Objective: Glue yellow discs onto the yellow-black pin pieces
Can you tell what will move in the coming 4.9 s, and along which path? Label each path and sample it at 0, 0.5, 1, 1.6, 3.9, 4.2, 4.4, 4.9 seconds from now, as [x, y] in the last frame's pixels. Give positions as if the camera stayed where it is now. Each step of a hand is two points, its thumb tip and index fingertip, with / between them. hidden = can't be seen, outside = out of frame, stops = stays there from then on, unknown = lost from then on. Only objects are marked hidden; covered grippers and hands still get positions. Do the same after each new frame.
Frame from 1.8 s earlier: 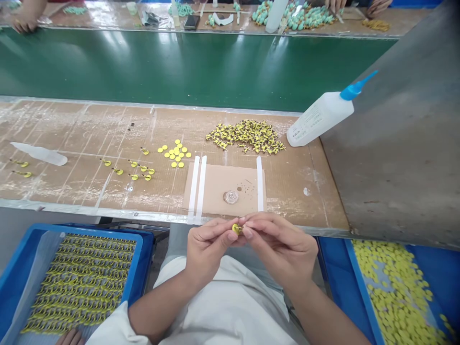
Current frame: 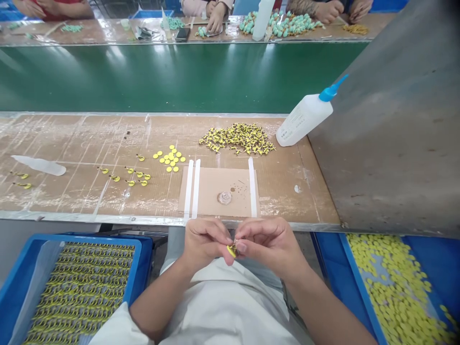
yellow disc with yellow-black pin piece: [231, 251] [231, 255] [229, 250] [227, 255] [148, 165] stops
right hand: [235, 252]/[237, 243] [236, 250]/[235, 246] [232, 245]/[231, 239] [229, 250]/[228, 245] [148, 163]/[150, 164] [163, 148]/[170, 146] [228, 128]/[233, 122] [285, 120]/[312, 114]

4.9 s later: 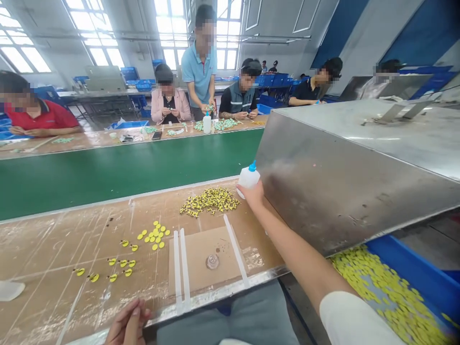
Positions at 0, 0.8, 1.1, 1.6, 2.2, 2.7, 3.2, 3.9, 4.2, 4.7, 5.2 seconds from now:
white glue bottle with blue nozzle: [248, 181] [253, 256] [245, 239] [266, 245] [256, 238] [253, 236] [255, 236] [253, 236] [254, 224] [255, 182] [257, 180]
left hand: [143, 302]/[138, 303] [263, 270]/[245, 240] [251, 240]/[233, 229] [267, 248]/[252, 240] [187, 303]/[191, 292] [156, 284]/[157, 277] [156, 283]/[157, 276] [156, 283]/[157, 276] stops
right hand: [238, 185]/[253, 177] [264, 285]/[244, 257] [284, 252]/[287, 241] [271, 241]/[260, 234] [257, 235]/[253, 229] [250, 236]/[249, 227] [249, 236]/[251, 227] [250, 235]/[250, 227] [260, 215]/[251, 215] [261, 180]/[247, 182] [266, 178]/[250, 181]

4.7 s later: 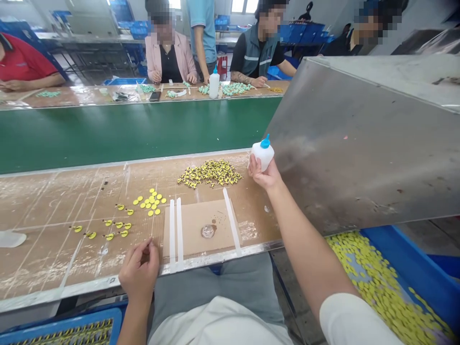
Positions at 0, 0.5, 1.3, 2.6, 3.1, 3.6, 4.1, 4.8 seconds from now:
yellow disc: hidden hidden hidden hidden hidden hidden [183, 255] [179, 244]
yellow-black pin piece: hidden hidden hidden [222, 189] [224, 215] [220, 222] [211, 225] [210, 226]
left hand: [151, 244]/[152, 239] [153, 244]/[153, 239] [154, 216]/[155, 213] unknown
right hand: [269, 154]/[253, 156] [275, 152]/[256, 155] [218, 190]/[221, 186] [221, 189]/[223, 187] [226, 217]/[227, 212] [221, 224]/[222, 217] [217, 228]/[211, 225] [216, 230]/[211, 226]

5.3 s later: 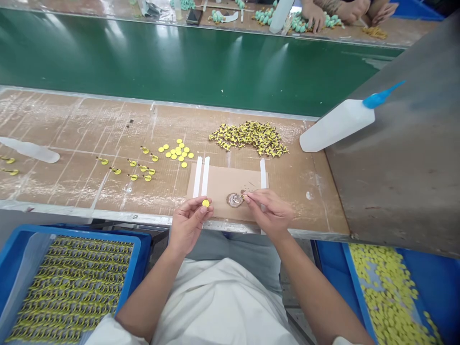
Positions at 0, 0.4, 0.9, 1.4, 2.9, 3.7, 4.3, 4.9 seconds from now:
yellow disc: [206, 203] [207, 205] [231, 215] [238, 222] stops
yellow-black pin piece: [244, 195] [247, 195] [250, 213] [248, 221] [247, 222] [246, 223] [244, 226] [242, 226]
left hand: [206, 207]/[204, 198] [208, 209]/[206, 200] [230, 215]/[234, 207] [235, 223]/[242, 210] [236, 222]/[243, 212] [236, 225]/[243, 213] stops
right hand: [247, 200]/[246, 196] [252, 198]/[254, 194] [258, 215]/[264, 209] [255, 222]/[261, 215] [253, 224]/[258, 216] [251, 229]/[259, 222] [252, 229]/[258, 226] [249, 230]/[255, 225]

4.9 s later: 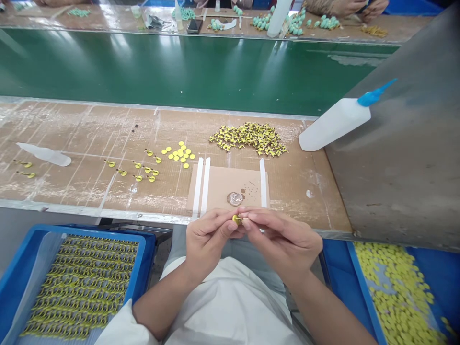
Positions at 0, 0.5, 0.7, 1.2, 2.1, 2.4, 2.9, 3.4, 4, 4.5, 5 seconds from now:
yellow disc: [236, 219] [235, 221] [233, 217] [234, 213] [233, 219] [234, 223] [231, 232] [230, 233] [208, 212] [161, 179] [161, 178]
yellow-black pin piece: [239, 220] [238, 222] [236, 217] [236, 212] [236, 218] [239, 222] [235, 230] [234, 231] [211, 209] [163, 176] [161, 176]
left hand: [235, 223]/[239, 212] [235, 225]/[239, 212] [234, 222]/[237, 210] [236, 215]/[239, 210] [234, 215]/[238, 213] [233, 223]/[238, 214] [234, 231]/[232, 225] [234, 233]/[231, 227] [190, 216]/[197, 207] unknown
right hand: [246, 224]/[250, 219] [244, 228]/[247, 222] [243, 223]/[245, 218] [242, 214]/[242, 209] [238, 214]/[239, 208] [240, 217]/[242, 210] [239, 228]/[241, 221] [238, 232]/[239, 223] [210, 207]/[212, 199] [161, 179]/[161, 179] [164, 178]/[166, 172]

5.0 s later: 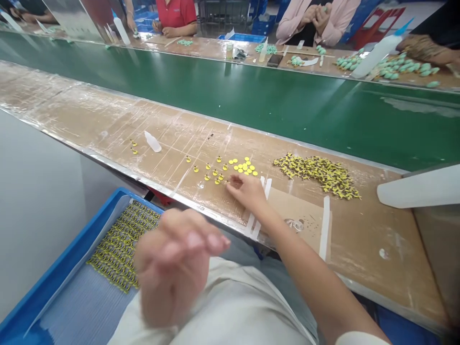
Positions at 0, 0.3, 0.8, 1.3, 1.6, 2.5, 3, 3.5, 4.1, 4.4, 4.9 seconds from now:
yellow disc: [249, 178] [249, 178] [244, 175] [292, 224] [327, 252] [292, 228] [266, 216] [268, 212] [276, 208] stops
yellow-black pin piece: hidden hidden hidden hidden hidden hidden [324, 187] [344, 201] [311, 218] [307, 220] [305, 220]
left hand: [190, 233]/[201, 237] [231, 230]/[234, 231] [236, 237]/[236, 237] [275, 223]/[276, 214] [319, 247]/[318, 239] [294, 230]/[287, 223] [268, 218]/[260, 209] [270, 213]/[264, 206] [277, 211]/[273, 203] stops
right hand: [231, 184]/[231, 179] [252, 183]/[252, 178] [243, 173]/[245, 169] [303, 232]/[300, 232] [339, 259]/[334, 259] [324, 246]/[324, 244] [322, 188]/[325, 185] [348, 197]/[343, 198] [314, 221]/[311, 216] [311, 223]/[309, 218] [309, 223]/[307, 218]

